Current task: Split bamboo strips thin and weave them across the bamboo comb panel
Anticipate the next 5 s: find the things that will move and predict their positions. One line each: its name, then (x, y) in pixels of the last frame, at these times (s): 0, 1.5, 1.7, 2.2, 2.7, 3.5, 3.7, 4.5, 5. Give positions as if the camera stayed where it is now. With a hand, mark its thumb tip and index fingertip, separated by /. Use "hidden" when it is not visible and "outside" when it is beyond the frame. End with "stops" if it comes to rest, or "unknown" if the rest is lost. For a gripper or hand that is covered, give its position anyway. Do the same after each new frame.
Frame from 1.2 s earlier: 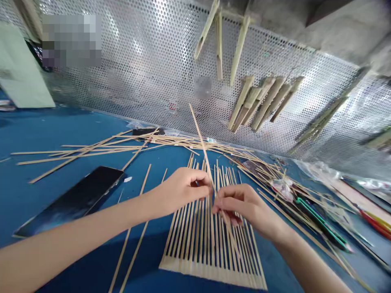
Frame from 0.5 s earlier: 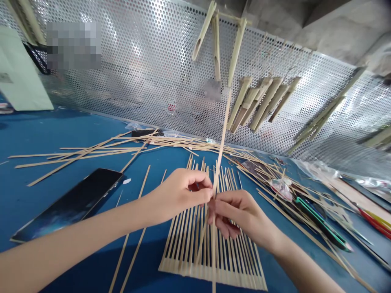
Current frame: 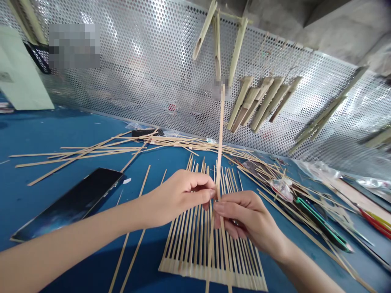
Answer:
thin bamboo strip: (219, 187) (214, 189) (215, 184) (217, 198) (216, 201) (226, 208) (228, 209) (227, 192) (224, 193)
left hand: (213, 194)/(211, 209) (212, 178)/(216, 183) (214, 186)/(216, 192) (213, 189)/(218, 195) (213, 186)/(221, 192) (214, 191)/(222, 197) (216, 191)/(222, 196) (222, 198)/(233, 204) (219, 200)/(233, 213)
right hand: (212, 203)/(217, 231) (210, 203)/(219, 238) (210, 198)/(228, 218) (209, 204)/(225, 228) (207, 208)/(225, 232) (218, 194)/(217, 221) (221, 195)/(220, 222) (229, 213)/(223, 247) (224, 212)/(220, 247)

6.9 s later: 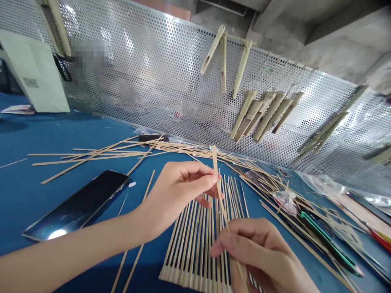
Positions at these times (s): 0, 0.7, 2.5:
thin bamboo strip: (226, 221) (243, 220) hidden
left hand: (218, 177)/(225, 184) (225, 197)/(229, 195) (179, 190)/(177, 202)
right hand: (221, 234)/(213, 260) (243, 218)/(233, 244) (312, 203)/(331, 225)

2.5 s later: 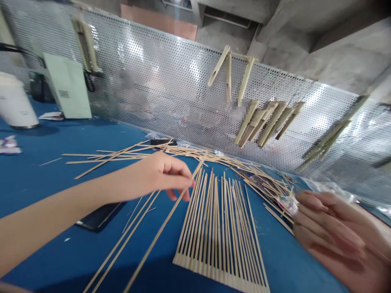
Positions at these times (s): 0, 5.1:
left hand: (196, 181)/(195, 191) (206, 153)/(218, 186)

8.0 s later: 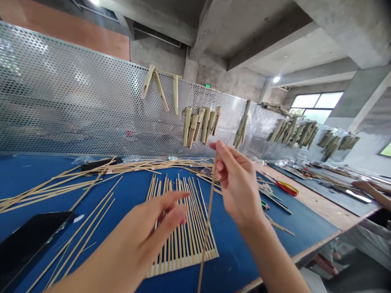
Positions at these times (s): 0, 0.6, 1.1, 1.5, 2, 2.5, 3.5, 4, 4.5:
thin bamboo strip: (208, 220) (212, 224) (213, 227) (214, 230) (211, 219) (217, 189) (209, 177) (221, 163) (203, 213)
left hand: (185, 215)/(188, 213) (216, 216)/(214, 224) (214, 222)/(212, 232) (221, 226)/(216, 232) (213, 227)/(212, 231) (201, 231)/(198, 234) (227, 161)/(227, 172) (217, 197)/(218, 212) unknown
right hand: (218, 143)/(212, 148) (224, 169)/(218, 176) (215, 183)/(214, 188) (227, 169)/(226, 172) (240, 139)/(242, 140) (246, 128)/(249, 128) (233, 115)/(237, 115) (240, 122)/(241, 123) (216, 138)/(218, 138)

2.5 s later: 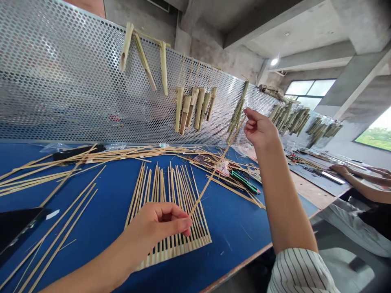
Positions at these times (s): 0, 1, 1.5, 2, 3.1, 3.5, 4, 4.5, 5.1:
thin bamboo strip: (211, 179) (203, 168) (217, 151) (195, 205) (75, 258) stops
long bamboo strip: (58, 236) (58, 236) (58, 236) (58, 236) (58, 236) outside outside outside (32, 279)
long bamboo strip: (66, 237) (66, 237) (66, 237) (66, 237) (66, 237) outside outside outside outside
left hand: (193, 226)/(190, 230) (225, 149)/(224, 161) (212, 190)/(213, 206) unknown
right hand: (245, 110)/(249, 110) (232, 95)/(237, 94) (239, 104)/(240, 105) (211, 122)/(213, 122) unknown

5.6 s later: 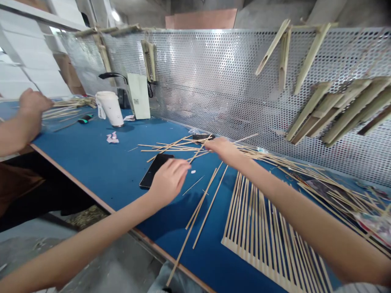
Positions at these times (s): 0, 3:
split bamboo strip: (231, 143) (187, 203)
left hand: (191, 177)/(193, 170) (153, 195)/(152, 191)
right hand: (207, 155)/(206, 152) (183, 199)/(183, 206)

